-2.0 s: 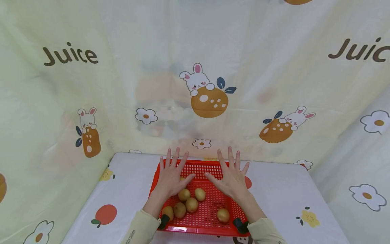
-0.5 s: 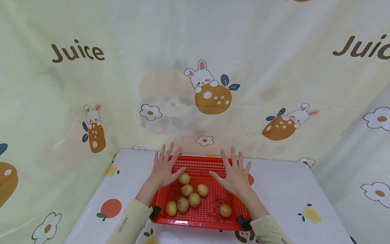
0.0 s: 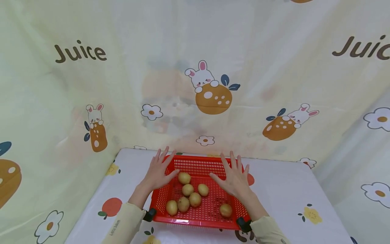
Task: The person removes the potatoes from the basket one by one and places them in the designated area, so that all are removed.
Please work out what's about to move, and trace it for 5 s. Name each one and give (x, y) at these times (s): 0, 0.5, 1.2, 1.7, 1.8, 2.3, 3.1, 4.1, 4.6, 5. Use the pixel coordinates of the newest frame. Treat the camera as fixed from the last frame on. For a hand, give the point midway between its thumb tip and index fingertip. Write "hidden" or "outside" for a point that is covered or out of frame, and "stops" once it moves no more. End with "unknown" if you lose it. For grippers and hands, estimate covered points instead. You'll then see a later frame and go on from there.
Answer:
small brown potato: (226, 210) (226, 210) (226, 210) (226, 210) (226, 210) (226, 210) (225, 210) (226, 206) (229, 187) (240, 173)
left hand: (184, 159) (179, 165) (176, 171) stops

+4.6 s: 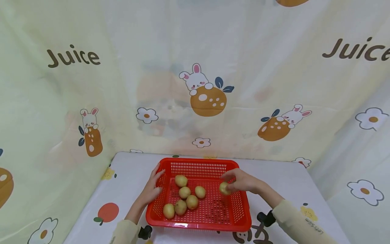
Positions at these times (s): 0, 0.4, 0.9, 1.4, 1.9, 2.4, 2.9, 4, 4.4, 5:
small brown potato: (225, 188) (236, 174) (258, 174) (261, 185) (261, 189) stops
right hand: (228, 182) (241, 167) (262, 166) (266, 177) (266, 181) (261, 173) (239, 167) (201, 192) (199, 194) (194, 196)

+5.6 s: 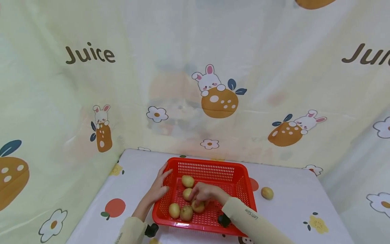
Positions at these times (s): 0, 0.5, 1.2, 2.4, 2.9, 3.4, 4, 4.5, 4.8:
round brown potato: (198, 205) (200, 202) (220, 183) (273, 183) (277, 191) (281, 197) stops
right hand: (199, 200) (201, 194) (222, 174) (276, 173) (282, 180) (284, 185) (284, 186) (275, 173) (259, 164)

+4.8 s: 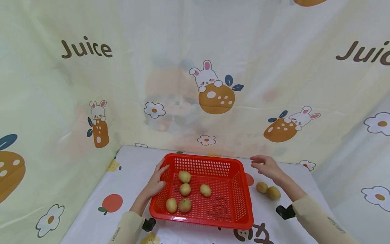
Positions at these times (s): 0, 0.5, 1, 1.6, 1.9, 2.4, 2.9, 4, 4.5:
pale oval potato: (205, 190) (205, 190) (205, 190) (205, 190) (204, 191) (205, 188) (208, 178) (267, 176) (281, 190)
right hand: (255, 160) (231, 158) (209, 169) (208, 180) (208, 182) (209, 179) (214, 169) (272, 167) (288, 180)

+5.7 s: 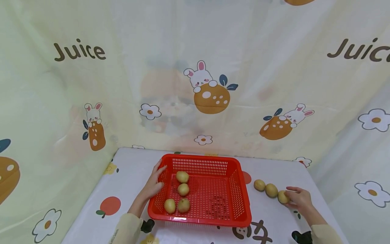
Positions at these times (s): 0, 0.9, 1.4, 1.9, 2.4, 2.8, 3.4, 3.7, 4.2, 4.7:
large yellow potato: (182, 177) (182, 177) (182, 177) (182, 177) (182, 177) (182, 177) (182, 177) (182, 177) (188, 176) (190, 176)
right hand: (289, 188) (281, 170) (251, 162) (215, 163) (198, 170) (193, 173) (191, 170) (192, 170) (197, 169) (200, 169)

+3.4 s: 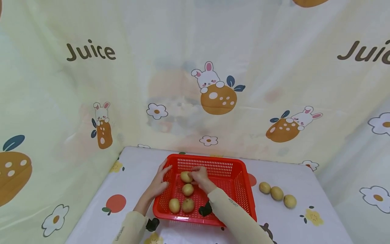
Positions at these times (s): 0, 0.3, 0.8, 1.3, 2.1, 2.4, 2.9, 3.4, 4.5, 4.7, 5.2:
large yellow potato: (186, 177) (187, 177) (193, 177) (195, 177) (207, 180) (211, 184) (224, 187) (236, 187) (272, 206) (273, 209) (273, 214)
right hand: (196, 170) (197, 170) (202, 169) (205, 169) (215, 172) (219, 174) (232, 178) (245, 178) (281, 197) (283, 200) (281, 205)

